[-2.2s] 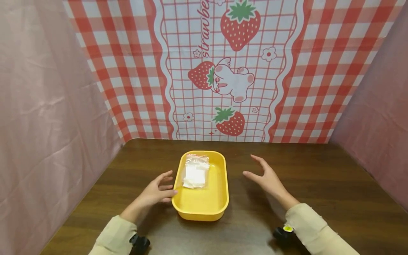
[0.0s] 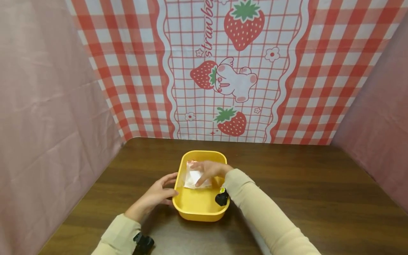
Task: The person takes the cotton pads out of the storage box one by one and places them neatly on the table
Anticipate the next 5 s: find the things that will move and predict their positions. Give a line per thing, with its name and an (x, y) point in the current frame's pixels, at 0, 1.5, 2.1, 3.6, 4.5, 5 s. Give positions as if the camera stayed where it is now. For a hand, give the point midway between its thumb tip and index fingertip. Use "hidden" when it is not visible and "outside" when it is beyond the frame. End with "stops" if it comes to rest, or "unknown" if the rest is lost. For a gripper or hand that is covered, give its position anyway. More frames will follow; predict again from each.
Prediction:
cotton pad in clear zip bag: (196, 174) (214, 157) (241, 164) (247, 179) stops
right hand: (197, 175) (214, 158) (238, 164) (228, 159) (208, 155) (204, 163)

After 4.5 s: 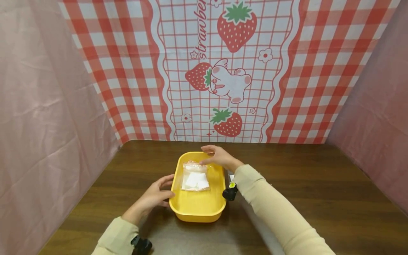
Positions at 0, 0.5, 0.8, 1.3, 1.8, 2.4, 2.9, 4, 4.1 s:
cotton pad in clear zip bag: (196, 177) (196, 177) (196, 177) (196, 179) (198, 173) (206, 163) (228, 159) (263, 176) (263, 176)
right hand: (204, 155) (200, 164) (199, 174) (201, 181) (202, 175) (210, 164) (231, 159) (267, 179) (267, 180)

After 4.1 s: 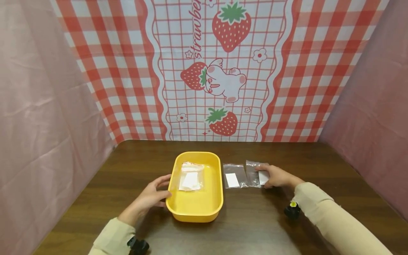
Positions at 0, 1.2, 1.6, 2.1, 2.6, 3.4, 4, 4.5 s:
right hand: (262, 178) (236, 161) (220, 153) (206, 147) (194, 153) (191, 182) (192, 179) (191, 172)

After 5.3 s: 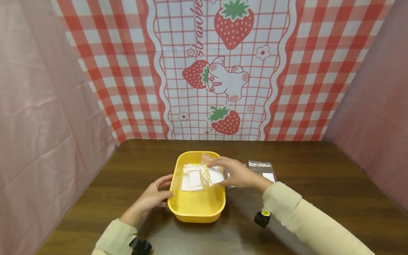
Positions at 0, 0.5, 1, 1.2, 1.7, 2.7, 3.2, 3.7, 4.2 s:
cotton pad in clear zip bag: (214, 172) (241, 183) (273, 187) (281, 179) (291, 177) (289, 179) stops
right hand: (216, 175) (243, 186) (273, 188) (282, 183) (294, 181) (289, 180) (274, 171) (252, 161) (232, 152)

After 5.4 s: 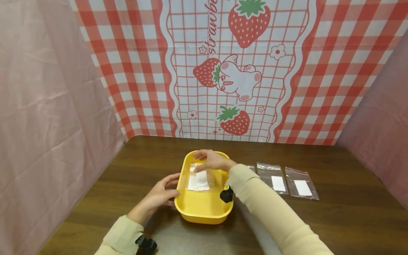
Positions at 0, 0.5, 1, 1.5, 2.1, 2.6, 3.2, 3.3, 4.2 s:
cotton pad in clear zip bag: (201, 177) (201, 177) (200, 176) (200, 174) (199, 175) (197, 166) (234, 178) (241, 181) (252, 212)
right hand: (197, 163) (204, 179) (203, 175) (205, 177) (203, 176) (200, 167) (234, 179) (241, 183) (252, 213)

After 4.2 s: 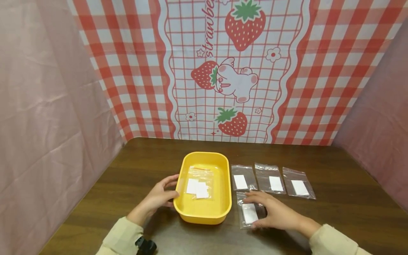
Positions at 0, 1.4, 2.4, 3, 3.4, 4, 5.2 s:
cotton pad in clear zip bag: (202, 186) (202, 186) (198, 184) (199, 181) (204, 175) (238, 185) (281, 225)
right hand: (250, 212) (202, 161) (204, 186) (203, 174) (207, 166) (241, 178) (280, 224)

